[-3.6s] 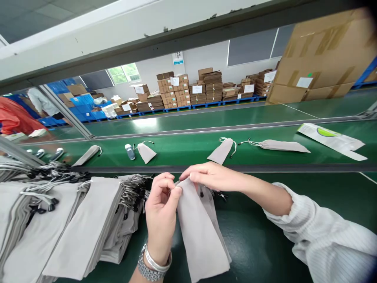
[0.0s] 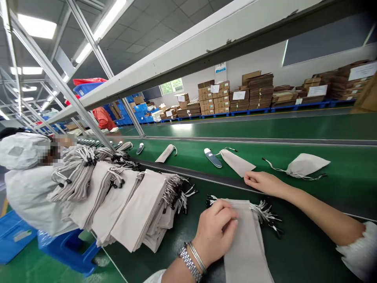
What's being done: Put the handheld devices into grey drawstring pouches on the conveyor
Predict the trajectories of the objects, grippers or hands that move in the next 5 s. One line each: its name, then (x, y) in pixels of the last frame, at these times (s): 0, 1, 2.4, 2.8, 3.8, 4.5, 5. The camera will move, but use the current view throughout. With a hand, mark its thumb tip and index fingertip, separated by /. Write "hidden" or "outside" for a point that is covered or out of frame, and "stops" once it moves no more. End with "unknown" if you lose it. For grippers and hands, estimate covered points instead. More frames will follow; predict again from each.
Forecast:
blue and white handheld device: (213, 158) (213, 158) (240, 191) (229, 196) hidden hidden hidden
grey drawstring pouch: (244, 245) (244, 245) (263, 267) (253, 262) hidden (277, 157) (277, 157)
left hand: (233, 222)/(240, 221) (236, 225)/(242, 223) (230, 211)/(224, 215) (219, 202)/(212, 205) (225, 207)/(223, 199) (230, 220)/(239, 221) (235, 228)/(241, 221)
right hand: (246, 182)/(250, 185) (245, 181)/(249, 186) (234, 178)/(228, 183) (236, 205)/(226, 198) (274, 139)/(263, 133) (238, 185)/(234, 186) (237, 188)/(235, 189)

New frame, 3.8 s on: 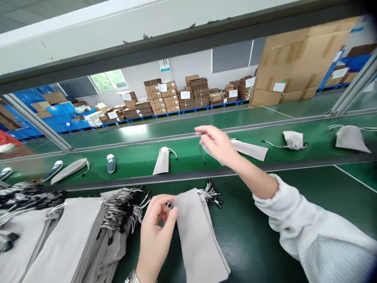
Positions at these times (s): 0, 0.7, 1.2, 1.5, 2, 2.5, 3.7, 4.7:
left hand: (175, 208)/(174, 200) (183, 218)/(190, 215) (188, 223)/(191, 214) (189, 223)/(191, 215) (187, 223)/(191, 215) (187, 224)/(191, 217) (187, 222)/(193, 217) (174, 206)/(179, 205)
right hand: (203, 135)/(196, 131) (189, 180)/(187, 182) (189, 182)/(189, 184) (190, 183)/(189, 183) (190, 182)/(188, 182) (190, 182)/(189, 182) (190, 180)/(188, 181) (189, 169)/(185, 170)

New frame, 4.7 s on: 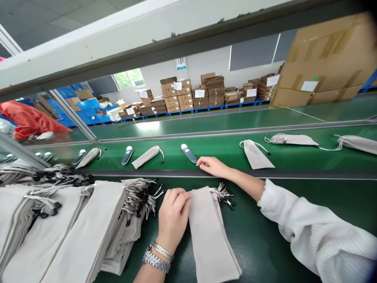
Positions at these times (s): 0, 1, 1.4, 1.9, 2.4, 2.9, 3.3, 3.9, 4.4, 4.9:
blue and white handheld device: (188, 153) (193, 179) (184, 191) (184, 195) hidden hidden hidden hidden hidden hidden
grey drawstring pouch: (211, 234) (213, 240) (208, 238) (208, 237) (205, 187) (271, 151) stops
blue and white handheld device: (127, 156) (127, 156) (127, 156) (127, 156) (127, 156) (127, 156) (127, 156) (173, 154) (179, 153) (184, 194)
grey drawstring pouch: hidden hidden hidden hidden (210, 235) (210, 235) (210, 235) (210, 235) (207, 233) (209, 244)
left hand: (187, 198)/(191, 198) (192, 204)/(191, 209) (179, 200)/(177, 206) (154, 203)/(162, 195) (115, 207)/(136, 201) (187, 201)/(187, 198) (193, 201)/(193, 191) (187, 199)/(191, 203) (188, 201)/(192, 207) (192, 200)/(187, 204)
right hand: (201, 166)/(198, 166) (197, 170)/(193, 175) (196, 191)/(181, 185) (201, 187)/(191, 182) (259, 126)/(251, 129) (212, 151)/(206, 144) (204, 168)/(199, 168) (176, 158)/(178, 153) (179, 153)/(181, 151) (197, 179)/(191, 184)

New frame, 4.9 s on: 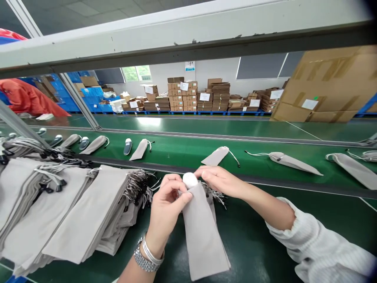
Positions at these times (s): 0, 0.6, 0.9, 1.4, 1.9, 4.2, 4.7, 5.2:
grey drawstring pouch: (203, 232) (202, 228) (207, 229) (231, 172) (284, 158) stops
left hand: (191, 192)/(186, 195) (188, 187)/(182, 191) (184, 184)/(180, 185) (171, 177)/(175, 175) (202, 207)/(204, 213) (210, 226)/(210, 222) (205, 220)/(209, 219) (185, 196)/(189, 193)
right hand: (198, 173)/(191, 178) (205, 188)/(200, 187) (210, 179)/(213, 186) (266, 125)/(263, 132) (209, 164)/(203, 165) (205, 176)/(204, 176) (207, 174)/(203, 174) (207, 173)/(204, 173)

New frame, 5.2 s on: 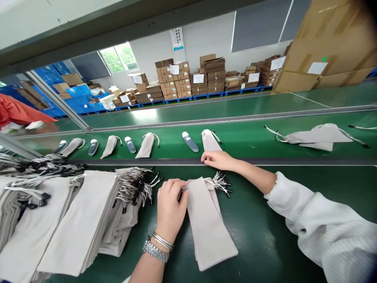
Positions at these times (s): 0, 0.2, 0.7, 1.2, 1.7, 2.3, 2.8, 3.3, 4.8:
blue and white handheld device: (190, 141) (190, 141) (192, 141) (179, 174) (172, 203) hidden hidden hidden hidden
grey drawstring pouch: (209, 224) (209, 224) (207, 224) (210, 232) (206, 235) (206, 225) (232, 136) stops
blue and white handheld device: (130, 145) (130, 145) (130, 145) (130, 145) (130, 145) (130, 145) (130, 145) (167, 144) (181, 185)
grey drawstring pouch: hidden hidden hidden hidden hidden hidden (206, 227) (203, 221) (201, 237)
left hand: (184, 190)/(188, 187) (183, 191)/(187, 193) (188, 195)/(188, 202) (195, 200)/(190, 205) (176, 193)/(170, 198) (121, 197)/(136, 191) (185, 195)/(189, 184) (181, 195)/(187, 190) (184, 193)/(180, 198)
right hand: (206, 162)/(203, 162) (206, 162)/(203, 162) (195, 146)/(197, 142) (190, 169)/(192, 153) (190, 181)/(181, 184) (240, 131)/(240, 134) (204, 140)/(205, 123) (169, 148)/(172, 142) (187, 182)/(191, 182)

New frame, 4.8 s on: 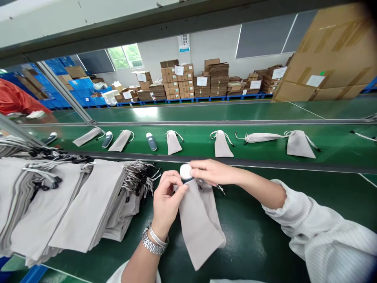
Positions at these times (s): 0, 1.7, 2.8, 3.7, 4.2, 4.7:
grey drawstring pouch: (199, 224) (230, 158) (291, 133) stops
blue and white handheld device: (151, 141) (151, 141) (210, 152) hidden hidden hidden
grey drawstring pouch: hidden (205, 213) (208, 225) (198, 214) (188, 184) (189, 187)
grey drawstring pouch: hidden hidden hidden hidden (236, 202) (243, 195)
left hand: (186, 185)/(182, 188) (192, 194)/(194, 189) (192, 189)/(195, 196) (156, 178)/(153, 183) (160, 175)/(159, 172) (170, 177)/(169, 174)
right hand: (190, 174)/(192, 176) (239, 102)/(243, 99) (203, 147)/(205, 136) (214, 162)/(210, 159) (213, 154)/(207, 153) (215, 154)/(203, 140)

